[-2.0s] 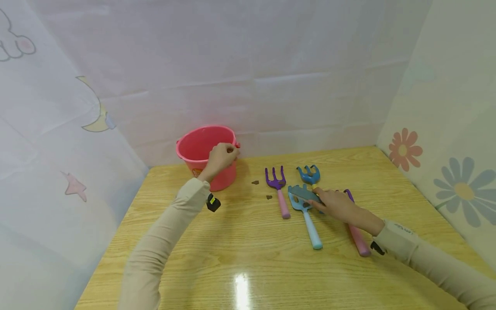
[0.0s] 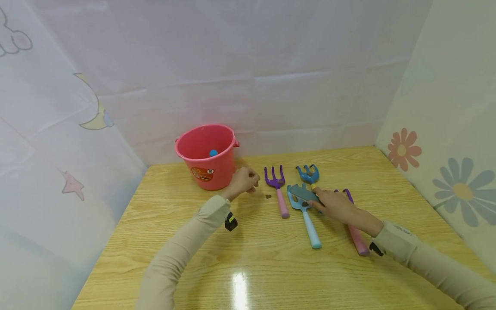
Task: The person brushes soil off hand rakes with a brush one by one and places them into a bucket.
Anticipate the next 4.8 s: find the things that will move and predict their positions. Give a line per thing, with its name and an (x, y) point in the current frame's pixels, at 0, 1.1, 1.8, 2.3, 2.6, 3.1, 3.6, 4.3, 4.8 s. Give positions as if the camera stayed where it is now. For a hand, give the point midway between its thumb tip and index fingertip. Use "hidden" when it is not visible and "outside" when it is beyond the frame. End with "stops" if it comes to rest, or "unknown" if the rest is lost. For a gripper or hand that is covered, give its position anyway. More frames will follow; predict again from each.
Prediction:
left hand: (264, 181) (272, 196) (280, 204) (284, 204) stops

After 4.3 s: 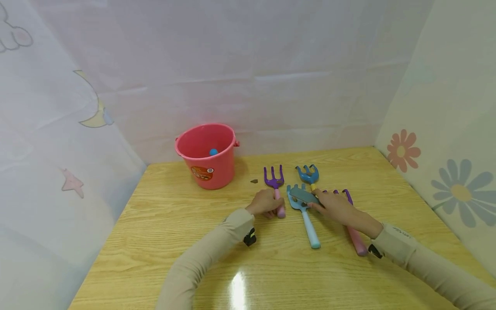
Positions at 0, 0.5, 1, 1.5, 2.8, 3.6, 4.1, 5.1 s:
gray-blue brush: (307, 196) (307, 197) (307, 197) (308, 198) (308, 195) (302, 190) (299, 187) (290, 180)
purple hand rake with light pink handle: (277, 190) (276, 190) (276, 189) (276, 189) (269, 185) (262, 183) (263, 182) (266, 185)
left hand: (286, 207) (286, 204) (286, 201) (284, 200) (276, 197) (269, 196) (269, 196) (272, 199)
right hand: (316, 200) (317, 200) (317, 201) (318, 201) (317, 198) (312, 193) (310, 189) (300, 183)

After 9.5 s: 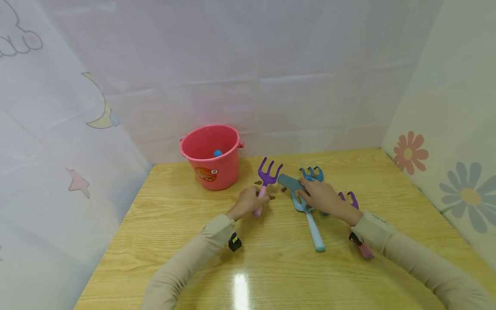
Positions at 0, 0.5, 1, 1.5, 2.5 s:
purple hand rake with light pink handle: (264, 186) (263, 182) (261, 175) (257, 161) (244, 144)
left hand: (271, 200) (271, 194) (267, 188) (263, 174) (249, 155)

